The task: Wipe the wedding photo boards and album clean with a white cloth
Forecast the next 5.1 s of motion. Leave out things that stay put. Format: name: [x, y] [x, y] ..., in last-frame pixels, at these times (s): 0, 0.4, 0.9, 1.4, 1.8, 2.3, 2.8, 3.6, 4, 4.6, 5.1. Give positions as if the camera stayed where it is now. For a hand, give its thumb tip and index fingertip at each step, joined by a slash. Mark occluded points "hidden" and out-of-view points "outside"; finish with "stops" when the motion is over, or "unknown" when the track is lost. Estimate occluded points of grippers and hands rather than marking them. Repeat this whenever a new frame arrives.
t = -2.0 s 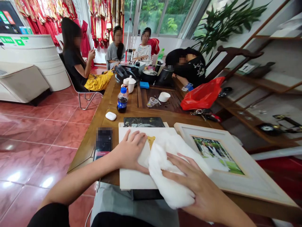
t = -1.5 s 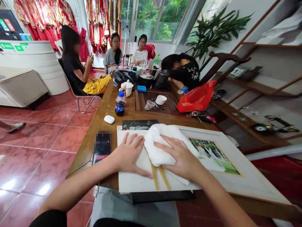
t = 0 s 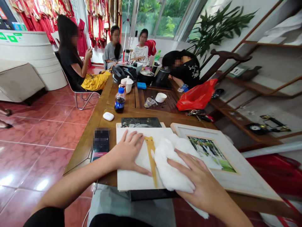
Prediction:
white cloth: [176, 165] [169, 144] [172, 165] [162, 166] [164, 159] [152, 168] [151, 170] [169, 154] [167, 143] [169, 147] [173, 158]
left hand: [153, 175]/[146, 138] [152, 174]/[145, 138] [133, 140]/[134, 129] [131, 139]/[133, 128] stops
right hand: [173, 181]/[165, 160] [165, 155]/[159, 140] [174, 186]/[160, 165] [162, 189]/[146, 166] [161, 182]/[150, 161] [156, 203]/[135, 176] [154, 207]/[134, 178] [163, 168]/[156, 149] [161, 154]/[155, 139] [166, 159]/[159, 144] [170, 171]/[162, 153]

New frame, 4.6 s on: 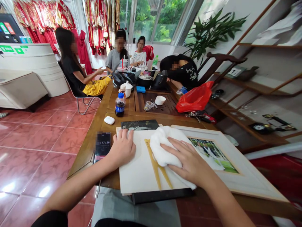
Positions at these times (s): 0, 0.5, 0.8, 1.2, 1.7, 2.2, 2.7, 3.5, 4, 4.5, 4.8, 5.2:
white cloth: [170, 149] [174, 159] [167, 147] [152, 140] [168, 139] [153, 140] [161, 136] [163, 172] [154, 141] [163, 160] [160, 143] [165, 151]
right hand: [167, 161]/[159, 146] [171, 173]/[163, 155] [165, 157]/[157, 143] [146, 152]/[138, 138] [160, 144]/[157, 132] [145, 150]/[139, 137] [155, 145]/[150, 132] [169, 205]/[148, 180] [149, 157]/[140, 142] [159, 186]/[146, 165] [156, 159]/[147, 144] [160, 171]/[150, 152]

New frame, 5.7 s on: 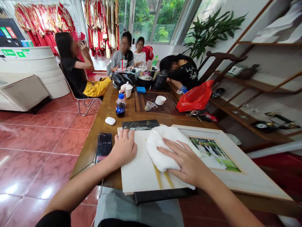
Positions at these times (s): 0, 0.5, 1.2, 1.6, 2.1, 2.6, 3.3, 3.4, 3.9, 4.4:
white cloth: [168, 150] [173, 155] [169, 147] [182, 167] [171, 147] [174, 151] [175, 157] [171, 153] [170, 152] [166, 148]
right hand: [165, 166]/[156, 149] [170, 171]/[162, 153] [167, 161]/[159, 146] [182, 187]/[171, 166] [169, 159]/[160, 145] [172, 166]/[162, 150] [173, 171]/[163, 154] [169, 166]/[160, 150] [166, 170]/[156, 153] [162, 164]/[152, 149]

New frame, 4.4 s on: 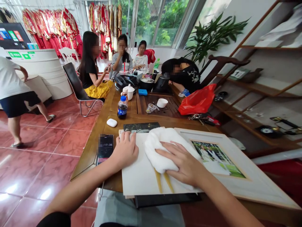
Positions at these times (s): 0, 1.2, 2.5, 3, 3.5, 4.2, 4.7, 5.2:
white cloth: [168, 151] [162, 150] [163, 153] [166, 160] [151, 172] [154, 176] [161, 173] [151, 176]
right hand: [163, 168]/[153, 152] [158, 171]/[148, 153] [159, 174]/[148, 156] [163, 182]/[151, 163] [148, 211]/[133, 180] [146, 216]/[135, 183] [143, 205]/[139, 175] [140, 216]/[132, 180]

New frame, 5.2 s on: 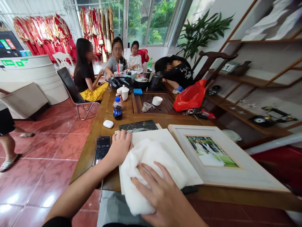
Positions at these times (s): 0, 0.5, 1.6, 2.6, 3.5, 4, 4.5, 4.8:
white cloth: [148, 173] [183, 175] [183, 167] [156, 136] [166, 156] [152, 141] [164, 167] [155, 147]
right hand: [140, 213]/[130, 179] [177, 198]/[166, 174] [180, 180]/[171, 161] [149, 147]/[142, 136] [159, 175]/[150, 157] [150, 159]/[139, 144] [170, 199]/[148, 177] [154, 173]/[142, 155]

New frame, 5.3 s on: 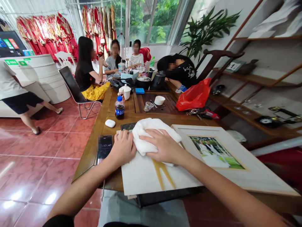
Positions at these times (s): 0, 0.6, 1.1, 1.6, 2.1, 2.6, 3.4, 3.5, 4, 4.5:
white cloth: [153, 137] [164, 167] [149, 170] [178, 173] [174, 151] [172, 146] [165, 136] [163, 136] [164, 145] [176, 170]
right hand: [147, 151]/[139, 138] [163, 201]/[145, 176] [134, 209]/[127, 176] [171, 198]/[160, 175] [169, 161]/[163, 146] [168, 157]/[162, 143] [157, 144]/[152, 133] [153, 142]/[149, 131] [156, 161]/[148, 146] [169, 201]/[156, 176]

